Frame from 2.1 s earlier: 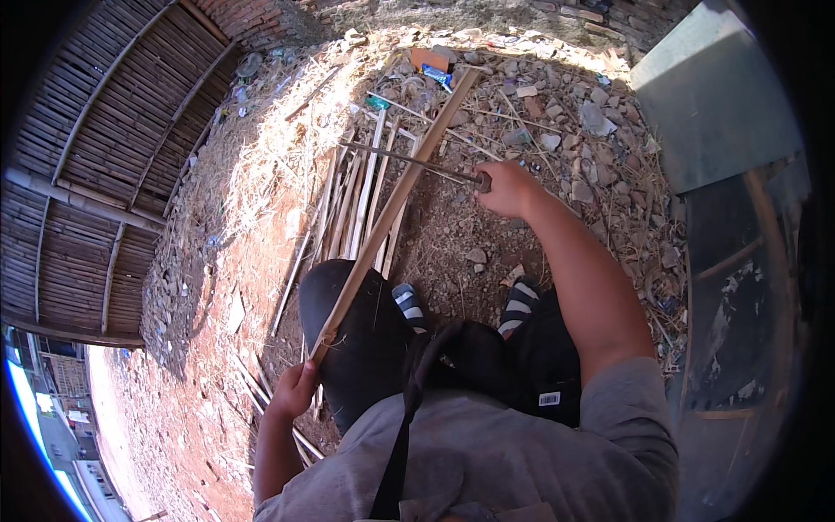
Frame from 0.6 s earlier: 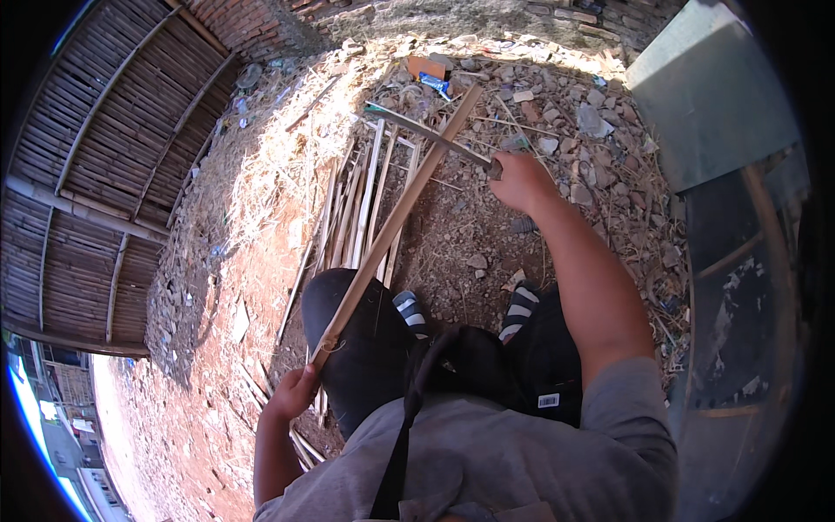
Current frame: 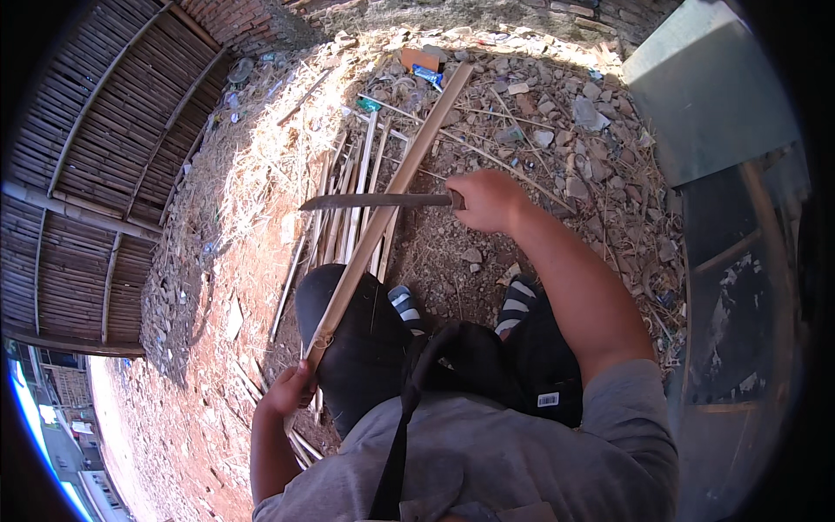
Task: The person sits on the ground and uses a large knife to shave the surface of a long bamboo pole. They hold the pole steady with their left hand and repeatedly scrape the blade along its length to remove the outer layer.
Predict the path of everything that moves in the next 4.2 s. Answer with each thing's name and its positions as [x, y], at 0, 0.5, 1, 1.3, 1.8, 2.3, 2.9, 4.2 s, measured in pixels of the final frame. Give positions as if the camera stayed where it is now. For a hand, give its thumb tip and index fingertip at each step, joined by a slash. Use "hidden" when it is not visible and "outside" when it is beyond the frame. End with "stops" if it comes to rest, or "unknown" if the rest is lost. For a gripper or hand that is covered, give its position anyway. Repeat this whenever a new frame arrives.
long split bamboo strip: [374, 231] [354, 233] [393, 239] [382, 242] [386, 243] [362, 262] [274, 224] [493, 64]
large knife with wooden handle: [385, 200] [391, 192] [406, 182] [419, 142] [421, 147] [419, 146] [402, 157] [548, 75]
left hand: [303, 358]/[312, 389] [315, 366]/[311, 382] [335, 378]/[318, 385] [333, 377]/[323, 381] [331, 375]/[320, 380] [301, 357]/[279, 361] [272, 229]/[256, 213] [492, 204]/[480, 192]
right hand: [466, 209]/[460, 190] [467, 208]/[466, 198] [465, 211]/[470, 198] [466, 209]/[472, 198] [474, 198]/[477, 189] [478, 187]/[488, 173] [466, 213]/[467, 191] [496, 135]/[511, 131]

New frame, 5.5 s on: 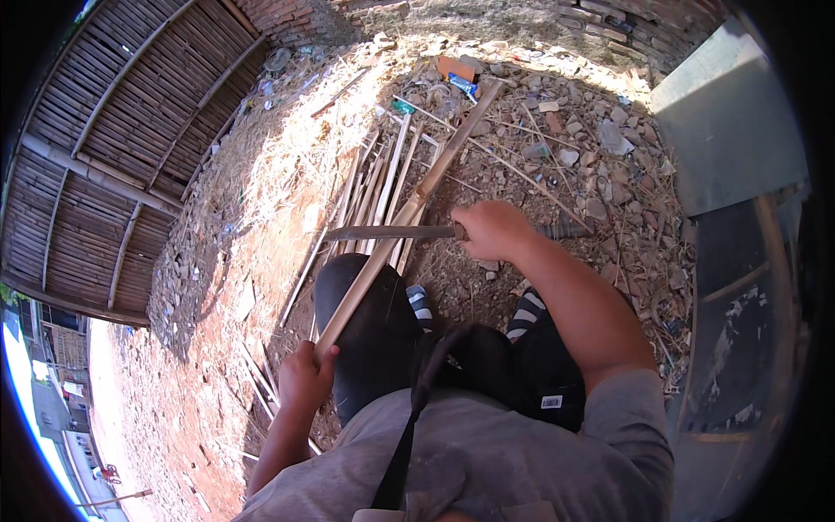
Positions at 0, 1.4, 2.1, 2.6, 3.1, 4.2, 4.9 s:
long split bamboo strip: [402, 223] [415, 220] [420, 219] [413, 222] [426, 222] stops
large knife with wooden handle: [397, 232] [425, 200] [426, 196] [394, 233] [430, 194] [442, 180] [436, 182]
right hand: [470, 241]/[470, 228] [488, 218]/[490, 207] [491, 219]/[491, 212] [461, 242]/[467, 229] [493, 218]/[493, 209] [489, 226]/[490, 220] [488, 224]/[487, 213]

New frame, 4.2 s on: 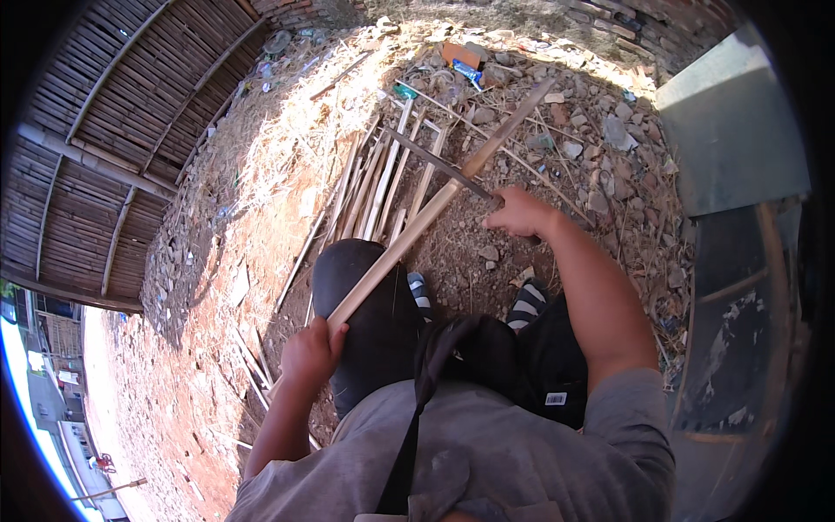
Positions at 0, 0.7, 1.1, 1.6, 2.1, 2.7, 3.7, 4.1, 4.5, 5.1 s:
large knife with wooden handle: [446, 168] [440, 170] [389, 265] [446, 175] [409, 221] [446, 175] [414, 200] [441, 174] [418, 198] [451, 164]
right hand: [494, 217]/[494, 211] [492, 214]/[492, 203] [479, 243]/[474, 236] [496, 219]/[506, 209] [484, 228]/[486, 219] [505, 208]/[509, 193] [483, 227]/[482, 211] [503, 206]/[506, 196] [486, 229]/[485, 210] [499, 212]/[503, 201]

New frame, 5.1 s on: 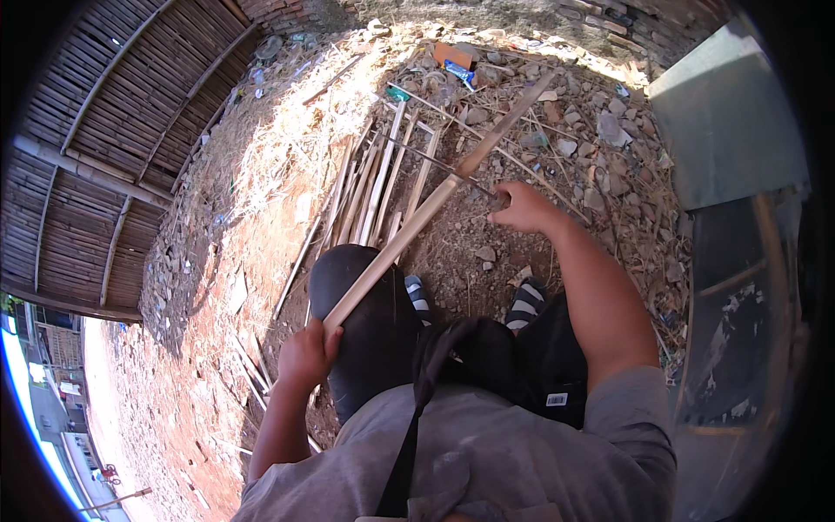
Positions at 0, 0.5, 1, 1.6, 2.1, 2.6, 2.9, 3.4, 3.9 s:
large knife with wooden handle: [444, 167] [384, 262] [439, 176] [438, 172] [432, 168] [416, 178] [438, 170] [416, 176] [537, 126]
right hand: [494, 214]/[497, 203] [472, 235]/[469, 223] [493, 213]/[500, 199] [499, 207]/[502, 198] [488, 212]/[487, 201] [475, 224]/[474, 204] [490, 216]/[489, 208] [465, 228]/[478, 210] [542, 181]/[548, 169]

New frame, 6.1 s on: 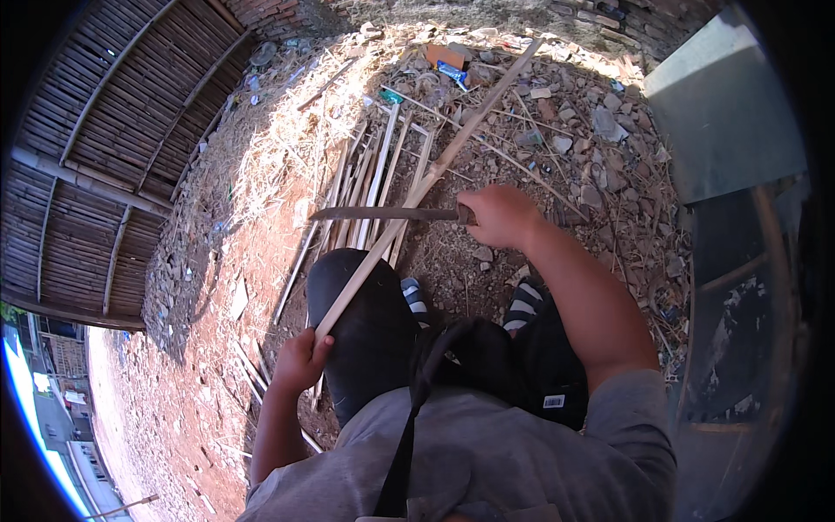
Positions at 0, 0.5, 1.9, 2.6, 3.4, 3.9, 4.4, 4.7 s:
long split bamboo strip: [416, 196] [410, 208] [403, 203] [404, 205] [400, 214] [399, 198] [389, 192] [382, 195]
large knife with wooden handle: [393, 213] [430, 145] [377, 207] [390, 193] [412, 189] [356, 262] [409, 175] [405, 178]
left hand: [331, 338]/[313, 350] [330, 349]/[315, 350] [324, 349]/[321, 369] [324, 347]/[323, 368] [320, 348]/[319, 368] stops
right hand: [479, 225]/[476, 210] [499, 195]/[501, 180] [451, 225]/[452, 210] [458, 217]/[456, 209] [478, 205]/[481, 193] [440, 233]/[444, 219] [469, 211]/[475, 192] [462, 211]/[477, 190]

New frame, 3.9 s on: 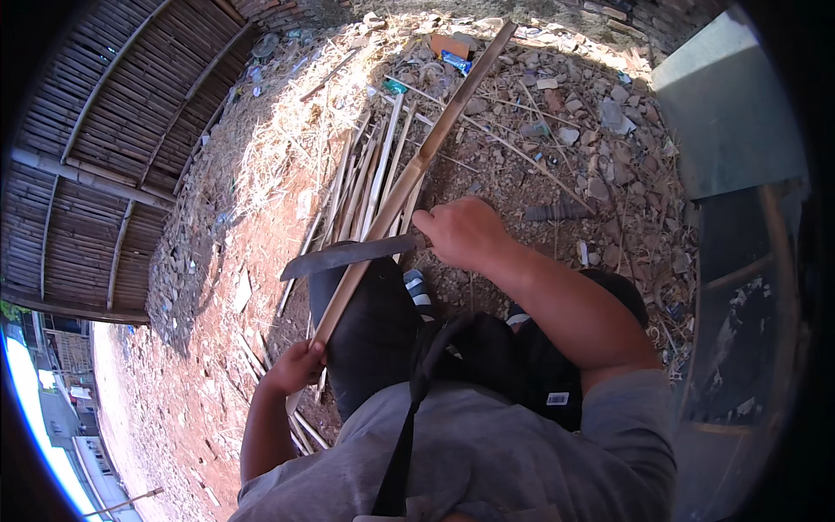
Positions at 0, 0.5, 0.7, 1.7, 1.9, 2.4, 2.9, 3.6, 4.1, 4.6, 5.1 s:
long split bamboo strip: [402, 188] [391, 182] [385, 185] [393, 188] [392, 189] [391, 181] [403, 187] [399, 191] [400, 198] [390, 178] [400, 207]
large knife with wooden handle: [357, 253] [411, 165] [407, 167] [402, 167] [402, 168] [339, 264] [413, 160] [414, 159] [414, 172] [396, 156] [414, 179]
right hand: [444, 224]/[447, 209] [473, 202]/[480, 182] [466, 201]/[482, 180] [464, 202]/[464, 190] [479, 193]/[482, 178] [438, 225]/[439, 213] [473, 206]/[475, 195] [474, 208]/[475, 198] [490, 188]/[489, 178] [466, 202]/[466, 187] [484, 190]/[487, 180]

